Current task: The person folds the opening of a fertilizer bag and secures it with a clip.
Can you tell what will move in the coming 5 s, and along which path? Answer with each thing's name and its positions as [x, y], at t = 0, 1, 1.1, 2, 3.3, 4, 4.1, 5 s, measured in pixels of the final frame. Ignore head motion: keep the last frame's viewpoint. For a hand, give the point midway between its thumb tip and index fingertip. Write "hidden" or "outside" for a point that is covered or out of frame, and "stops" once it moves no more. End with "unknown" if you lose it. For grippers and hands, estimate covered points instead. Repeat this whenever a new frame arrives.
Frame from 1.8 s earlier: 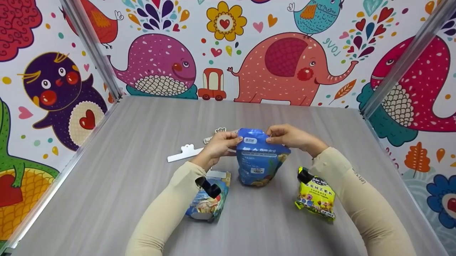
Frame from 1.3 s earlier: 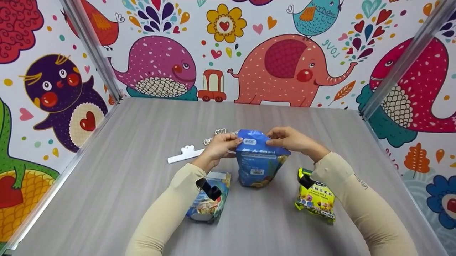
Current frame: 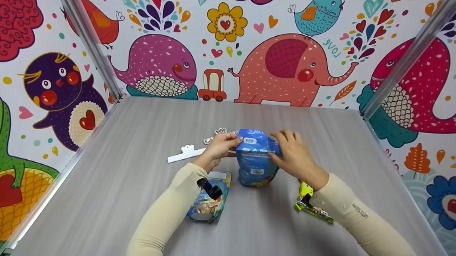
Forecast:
blue fertilizer bag: [257, 159] [253, 159] [253, 159] [252, 162] [253, 168] stops
left hand: [242, 143] [242, 143] [242, 143] [241, 145] [237, 151] [258, 151] stops
right hand: [269, 149] [260, 159] stops

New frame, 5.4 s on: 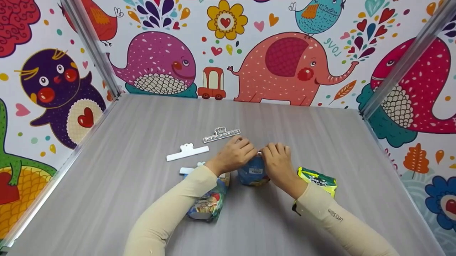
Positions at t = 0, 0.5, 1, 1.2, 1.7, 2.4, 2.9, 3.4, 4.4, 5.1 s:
left hand: [255, 153] [254, 153] [254, 153] [253, 154] [253, 157] [251, 158] [249, 157] [244, 156] stops
right hand: [261, 156] [265, 156] [266, 156] [267, 156] [268, 155] [265, 161] [267, 163] [269, 164] [273, 159] [276, 161]

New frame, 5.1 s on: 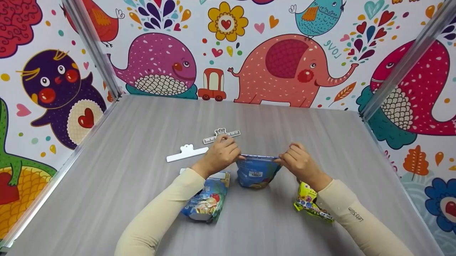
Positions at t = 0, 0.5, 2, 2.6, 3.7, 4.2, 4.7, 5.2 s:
left hand: [242, 158] [240, 158] [212, 149] [199, 146] [192, 151] stops

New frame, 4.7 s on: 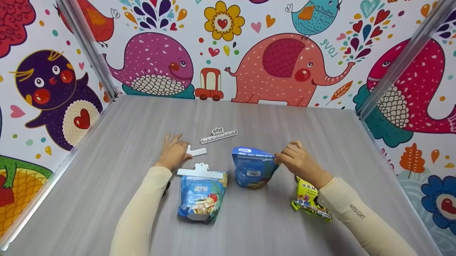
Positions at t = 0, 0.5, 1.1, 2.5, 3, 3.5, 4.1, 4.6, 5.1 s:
white bag clip: [190, 151] [190, 152] [191, 143] [207, 139] [217, 140] [227, 142] [238, 147] [244, 152] [247, 155]
left hand: [189, 155] [188, 154] [191, 145] [211, 141] [220, 142] [229, 146] [239, 151] [245, 156] [246, 159]

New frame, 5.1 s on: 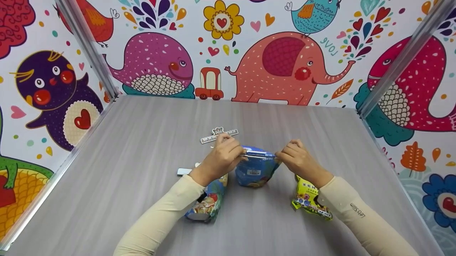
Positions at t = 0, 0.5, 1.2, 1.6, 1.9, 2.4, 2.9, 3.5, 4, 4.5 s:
white bag clip: [247, 154] [250, 154] [253, 154] [256, 154] [258, 154] [259, 155] [258, 155] [255, 155] stops
left hand: [246, 158] [250, 159] [255, 159] [258, 159] [260, 159] [261, 160] [261, 160] [257, 157] [246, 156] [240, 158]

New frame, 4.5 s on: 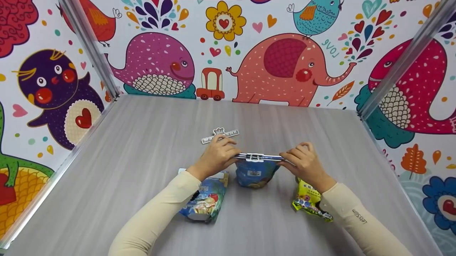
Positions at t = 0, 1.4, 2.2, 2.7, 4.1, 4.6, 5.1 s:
blue fertilizer bag: [256, 171] [255, 170] [255, 169] [255, 170] [259, 182] [260, 187] [260, 191]
left hand: [241, 158] [240, 159] [241, 158] [243, 157] [246, 161] [246, 166] [244, 171]
right hand: [278, 163] [279, 164] [279, 162] [279, 159] [280, 165] [280, 170] [280, 174]

